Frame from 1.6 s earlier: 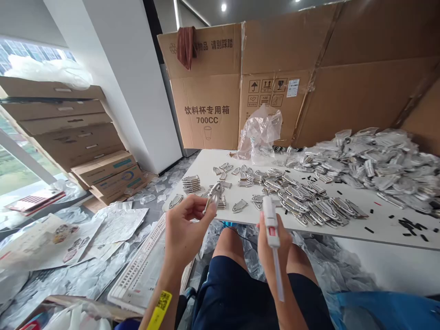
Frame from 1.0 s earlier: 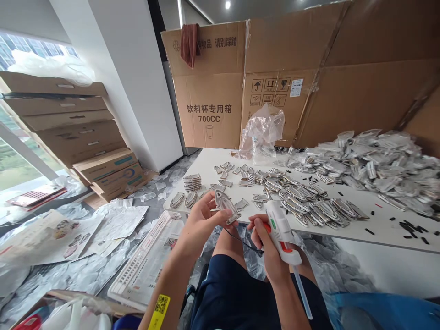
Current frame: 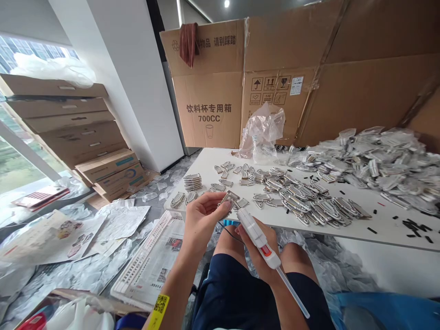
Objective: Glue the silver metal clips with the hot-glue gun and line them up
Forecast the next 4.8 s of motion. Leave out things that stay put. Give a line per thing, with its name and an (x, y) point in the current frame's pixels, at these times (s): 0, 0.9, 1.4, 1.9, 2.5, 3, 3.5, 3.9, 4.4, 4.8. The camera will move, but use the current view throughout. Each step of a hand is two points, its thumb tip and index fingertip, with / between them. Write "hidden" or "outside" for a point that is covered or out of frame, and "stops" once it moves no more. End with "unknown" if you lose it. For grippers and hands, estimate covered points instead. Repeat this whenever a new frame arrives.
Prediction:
white hot-glue gun: (265, 234) (257, 236) (270, 229) (285, 228) hidden hidden (264, 236) (264, 233) (268, 233) (268, 232)
silver metal clip: (230, 201) (227, 205) (219, 203) (222, 209) (228, 210) (239, 210) (230, 221) (232, 219) (236, 214) (236, 215)
left hand: (234, 201)/(228, 197) (232, 205)/(226, 201) (225, 203)/(220, 199) (226, 205)/(223, 202) (233, 206)/(229, 201) (245, 211)/(238, 206) (217, 192)/(218, 200) (184, 192)/(176, 214) (199, 196)/(199, 212) (221, 224)/(209, 221)

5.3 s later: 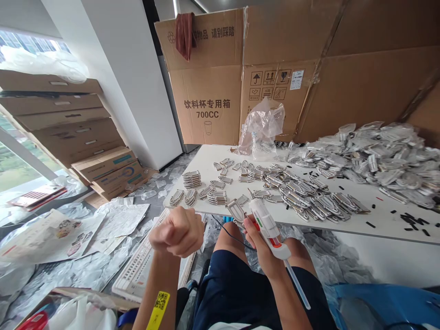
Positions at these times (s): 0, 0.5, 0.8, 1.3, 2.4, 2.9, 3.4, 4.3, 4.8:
white hot-glue gun: (267, 227) (266, 227) (265, 230) (272, 229) (262, 230) stops
silver metal clip: (236, 211) (234, 212) (232, 218) (225, 197) (224, 197) (227, 198) stops
left hand: (183, 223)/(171, 240) (211, 192)/(213, 187) (242, 225)/(241, 209) (229, 198)/(226, 195) (229, 200)/(224, 197) (230, 202)/(227, 198) stops
right hand: (245, 219)/(243, 225) (245, 221)/(245, 233) (243, 223)/(243, 237) (249, 222)/(243, 227) unknown

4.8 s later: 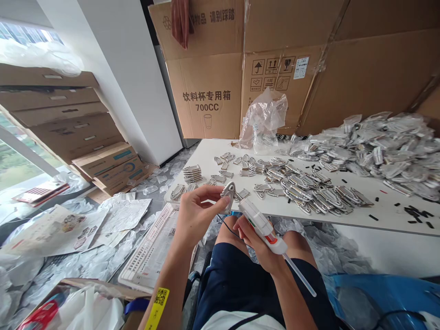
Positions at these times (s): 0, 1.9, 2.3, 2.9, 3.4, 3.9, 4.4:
white hot-glue gun: (261, 225) (276, 226) (270, 227) (260, 224) (263, 224) (264, 224) (268, 221)
left hand: (232, 197)/(227, 193) (233, 199)/(227, 193) (237, 198)/(234, 194) (233, 193)/(227, 190) (227, 188)/(224, 184) (226, 189)/(226, 185) (223, 189)/(227, 184)
right hand: (240, 217)/(236, 232) (252, 213)/(245, 224) (246, 217)/(241, 228) (240, 218)/(237, 230) (242, 216)/(238, 228) (242, 217)/(238, 228) (247, 211)/(242, 222)

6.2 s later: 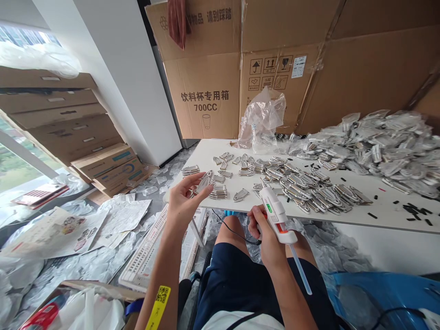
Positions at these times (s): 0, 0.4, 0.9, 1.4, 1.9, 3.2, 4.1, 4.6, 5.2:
white hot-glue gun: (275, 214) (275, 214) (281, 217) (282, 215) (281, 215) (279, 214) (277, 214) (294, 211) (301, 211)
silver metal clip: (206, 181) (206, 179) (242, 204) (242, 204) (231, 196) (227, 183) (207, 186) (240, 190) (244, 190)
left hand: (212, 186)/(206, 175) (211, 183)/(205, 175) (248, 211)/(246, 197) (250, 212)/(247, 197) (237, 202)/(234, 190) (230, 191)/(227, 184) (214, 189)/(210, 184) (241, 195)/(240, 191) (244, 192)/(244, 188)
right hand: (255, 206)/(250, 216) (253, 206)/(249, 215) (257, 207)/(250, 207) (253, 208)/(253, 213) (252, 208)/(251, 216) (253, 206)/(253, 213) (251, 206)/(252, 212) (268, 199)/(269, 211) (274, 199)/(275, 211)

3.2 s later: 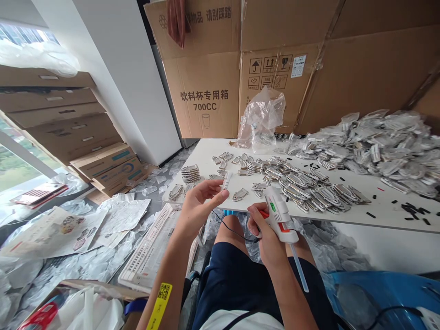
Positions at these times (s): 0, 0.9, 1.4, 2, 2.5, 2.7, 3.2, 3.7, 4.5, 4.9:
white hot-glue gun: (278, 214) (276, 213) (292, 211) (299, 210) stops
silver metal clip: hidden (202, 187) (242, 188) (252, 187) hidden hidden hidden (254, 161) (279, 168) (230, 171)
left hand: (229, 190)/(225, 184) (212, 188)/(209, 183) (240, 194)/(239, 191) (243, 192)/(243, 188) (220, 167)/(215, 164) (221, 174)/(216, 169) (225, 177)/(218, 171) (243, 178)/(240, 156) (250, 188)/(247, 160) (230, 170)/(224, 158)
right hand: (252, 206)/(252, 212) (250, 205)/(251, 212) (267, 199)/(268, 211) (273, 198)/(273, 210) (273, 197)/(272, 204) (271, 198)/(269, 205) (273, 198)/(269, 203) (274, 198)/(271, 204) (273, 197)/(269, 210) (275, 197)/(272, 207)

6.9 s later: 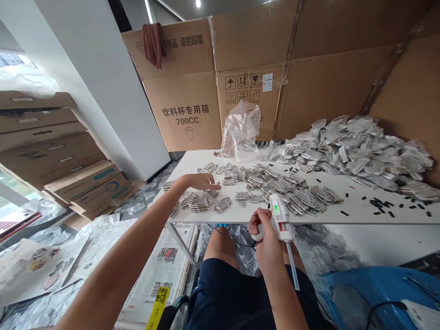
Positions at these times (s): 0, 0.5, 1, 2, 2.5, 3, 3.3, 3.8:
white hot-glue gun: (280, 217) (280, 217) (279, 218) (281, 218) (282, 217) (265, 223) (254, 227) hidden
silver metal clip: hidden hidden hidden hidden (209, 175) (224, 207) (221, 238) (193, 205)
left hand: (223, 188)/(215, 188) (226, 192)/(217, 193) (224, 189)/(216, 189) (211, 187)/(208, 183) (213, 178)/(211, 174) (221, 207)/(227, 200) (223, 240)/(228, 233) (194, 212)/(190, 209)

